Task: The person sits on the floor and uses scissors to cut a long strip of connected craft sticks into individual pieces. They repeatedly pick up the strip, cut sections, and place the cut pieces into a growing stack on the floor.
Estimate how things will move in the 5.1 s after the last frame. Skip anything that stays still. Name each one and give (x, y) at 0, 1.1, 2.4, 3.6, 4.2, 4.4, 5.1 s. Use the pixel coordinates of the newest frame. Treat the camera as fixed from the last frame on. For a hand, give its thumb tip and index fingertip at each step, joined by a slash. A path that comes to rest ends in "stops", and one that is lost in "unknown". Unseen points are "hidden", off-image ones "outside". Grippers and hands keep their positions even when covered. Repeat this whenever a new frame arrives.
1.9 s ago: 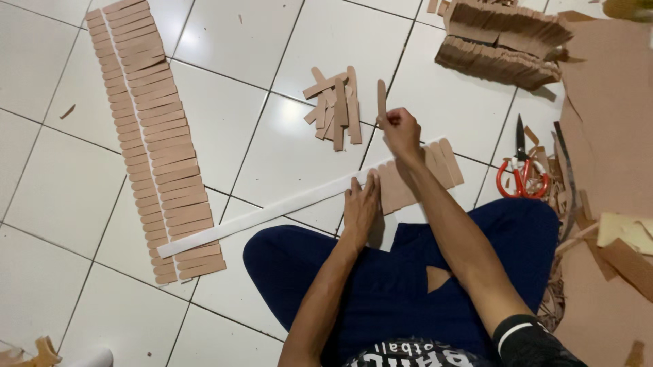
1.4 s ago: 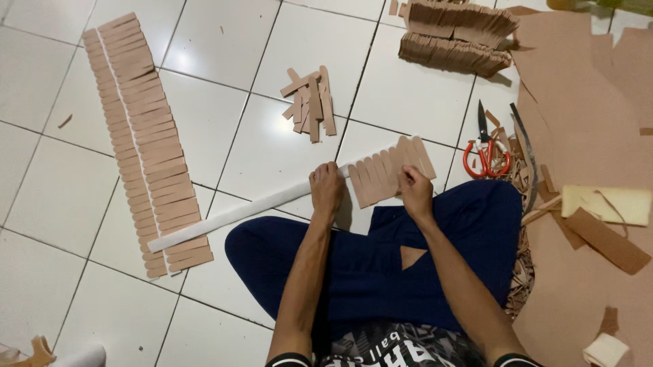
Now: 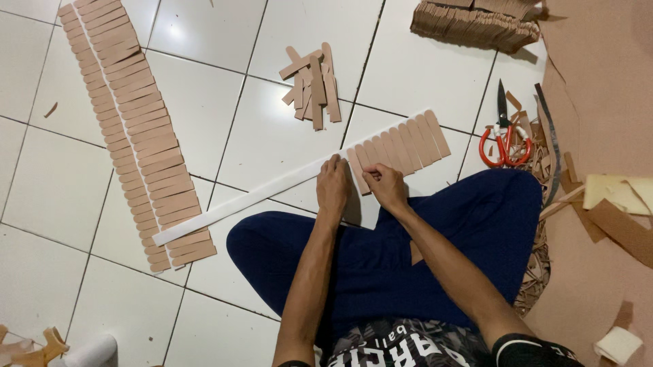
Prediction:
tan rounded craft stick: hidden hidden (389, 153) (361, 173) stops
right hand: (363, 172)/(365, 168) (363, 175)/(367, 175) (394, 163)/(396, 157) (365, 176)/(368, 174) stops

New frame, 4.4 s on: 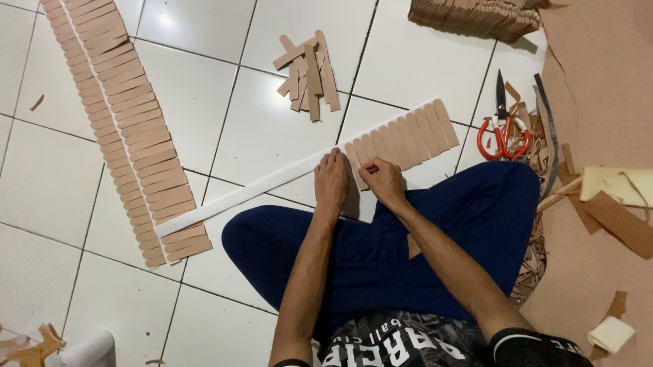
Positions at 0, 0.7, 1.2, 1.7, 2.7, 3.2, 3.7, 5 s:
tan rounded craft stick: (356, 166) (354, 162) (357, 162) (360, 162) (361, 161) (363, 159) stops
tan rounded craft stick: hidden (325, 70) (327, 74) (378, 101) (388, 156) (376, 156) (354, 162) (355, 160)
left hand: (342, 169)/(342, 154) (350, 165)/(345, 142) (359, 168)/(355, 151) (358, 172)/(355, 147) (335, 150)/(333, 139) (338, 155)/(337, 145) (338, 159)/(338, 148) (351, 168)/(348, 145)
right hand: (360, 169)/(364, 167) (359, 167)/(364, 165) (325, 97)/(338, 85) (376, 114)/(379, 112) (385, 154)/(385, 149) (373, 157)/(376, 153) (359, 163)/(362, 159) (358, 160)/(362, 159)

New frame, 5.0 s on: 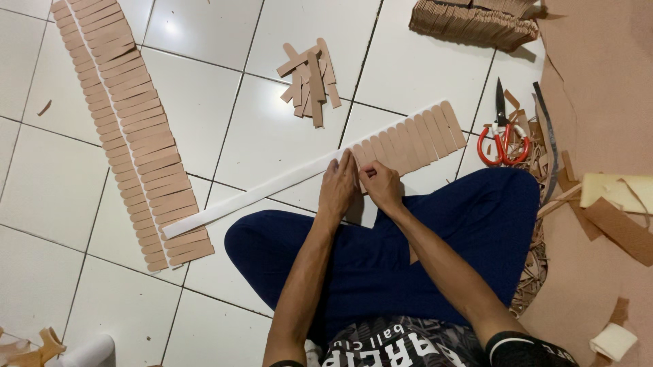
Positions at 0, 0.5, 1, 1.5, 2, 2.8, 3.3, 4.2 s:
tan rounded craft stick: hidden (324, 61) (324, 61) (324, 61) (324, 61) (377, 170) (354, 174) (353, 174)
tan rounded craft stick: hidden hidden hidden (333, 85) (345, 90) (335, 67) stops
left hand: (353, 177)/(349, 155) (352, 174)/(349, 157) (347, 171)/(343, 148) (357, 169)/(352, 149) (360, 167)/(359, 151) (341, 166)/(338, 152) (342, 171)/(340, 157) (339, 173)/(341, 160)
right hand: (359, 169)/(363, 168) (357, 167)/(365, 164) (346, 148)/(358, 148) (345, 121)/(354, 114) (346, 98)/(349, 104) (370, 169)/(371, 166) (359, 176)/(362, 171) (359, 176)/(363, 174)

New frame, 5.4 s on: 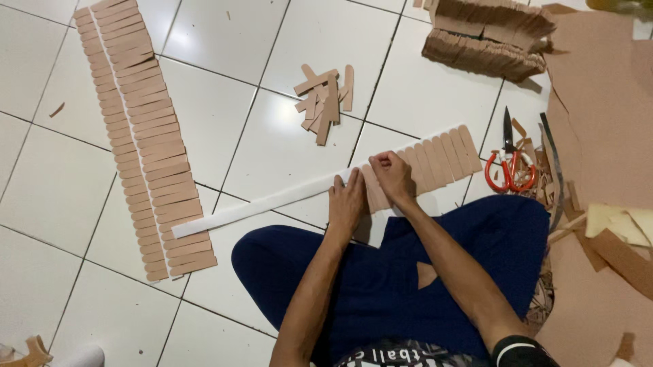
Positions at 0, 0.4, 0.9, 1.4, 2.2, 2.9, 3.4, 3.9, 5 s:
long white strip with tan tabs: (320, 185) (330, 185) (318, 187) (316, 186) (322, 180) (324, 181) (326, 181) (327, 179) (336, 178)
tan rounded craft stick: hidden hidden (388, 180) (397, 178) (403, 169) stops
tan rounded craft stick: (380, 188) (380, 188) (381, 183) (385, 177) (383, 176) (383, 176) (383, 176) (383, 176) (394, 171)
tan rounded craft stick: (372, 189) (372, 189) (373, 186) (376, 181) (375, 180) (375, 180) (375, 180) (375, 180) (386, 175)
tan rounded craft stick: (364, 191) (372, 191) (366, 191) (367, 183) (367, 182) (367, 182) (367, 182) (367, 182) (380, 180)
tan rounded craft stick: (348, 88) (349, 89) (434, 145) (419, 160) (357, 187) (358, 188) (359, 188) (363, 188) (372, 184)
tan rounded craft stick: hidden hidden hidden hidden (334, 99) (334, 99) (334, 99) (334, 99) (406, 156)
left hand: (358, 192)/(359, 171) (365, 195)/(365, 171) (348, 180)/(345, 162) (352, 177)/(348, 158) (345, 188)/(344, 172) (343, 193)/(344, 174) (344, 193)/(341, 174) (348, 196)/(353, 172) (356, 191)/(355, 172)
right hand: (371, 159)/(376, 162) (340, 104)/(357, 79) (419, 156)/(417, 154) (407, 175)/(405, 175) (366, 196)/(368, 192) (365, 196)/(368, 192) (366, 196)/(370, 194) (366, 196)/(371, 194) (405, 171)/(407, 161)

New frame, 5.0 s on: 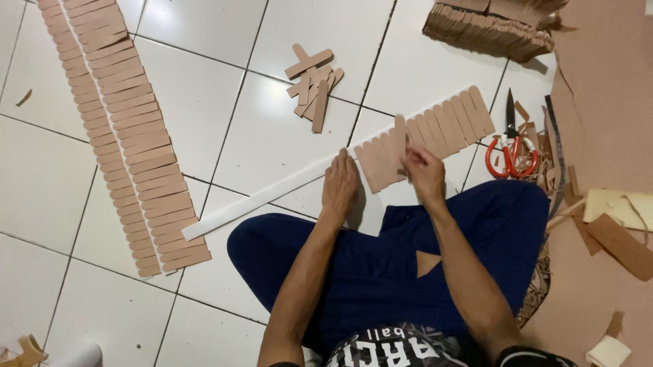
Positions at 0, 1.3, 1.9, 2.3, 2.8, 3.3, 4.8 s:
tan rounded craft stick: (401, 140) (358, 172) (360, 172) (362, 173) (362, 172) (364, 177) (364, 177)
tan rounded craft stick: (320, 107) (320, 107) (320, 107) (320, 107) (320, 107) (327, 95) (352, 177)
left hand: (350, 177)/(349, 157) (342, 178)/(340, 158) (342, 177)/(340, 157) (342, 179)/(346, 151) (353, 178)/(352, 154) (357, 177)/(357, 153) (340, 178)/(337, 167)
right hand: (401, 156)/(403, 145) (364, 179)/(368, 176) (364, 176)/(367, 174) (364, 177)/(368, 175) (363, 168)/(370, 170) (318, 97)/(329, 100) (356, 178)/(359, 175)

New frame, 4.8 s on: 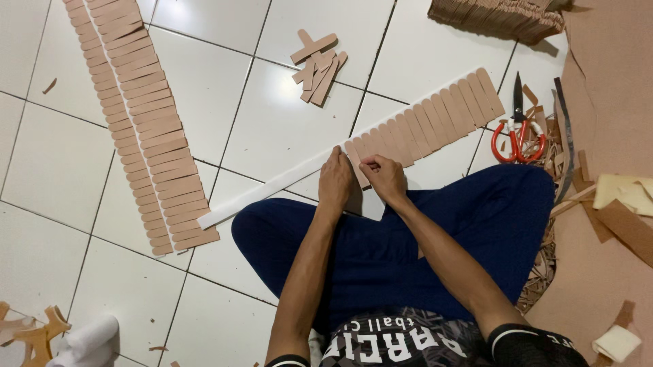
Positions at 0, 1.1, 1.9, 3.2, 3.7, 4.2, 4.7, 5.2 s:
tan rounded craft stick: (403, 140) (403, 140) (403, 140) (416, 136) stops
tan rounded craft stick: (395, 144) (395, 144) (395, 144) (408, 140) (403, 143) stops
tan rounded craft stick: (380, 150) hidden hidden (393, 145) (387, 149) stops
tan rounded craft stick: (371, 153) hidden hidden (384, 148) (379, 150) stops
tan rounded craft stick: (364, 157) (364, 157) (364, 157) (377, 150) (372, 153) stops
tan rounded craft stick: (357, 164) (359, 163) (368, 171) (369, 154) (365, 158) stops
tan rounded craft stick: (325, 81) (325, 81) (328, 82) (362, 162) (356, 165) stops
right hand: (361, 165)/(364, 162) (360, 133)/(369, 127) (325, 88)/(349, 77) (366, 161)/(368, 158) (361, 166)/(365, 163) stops

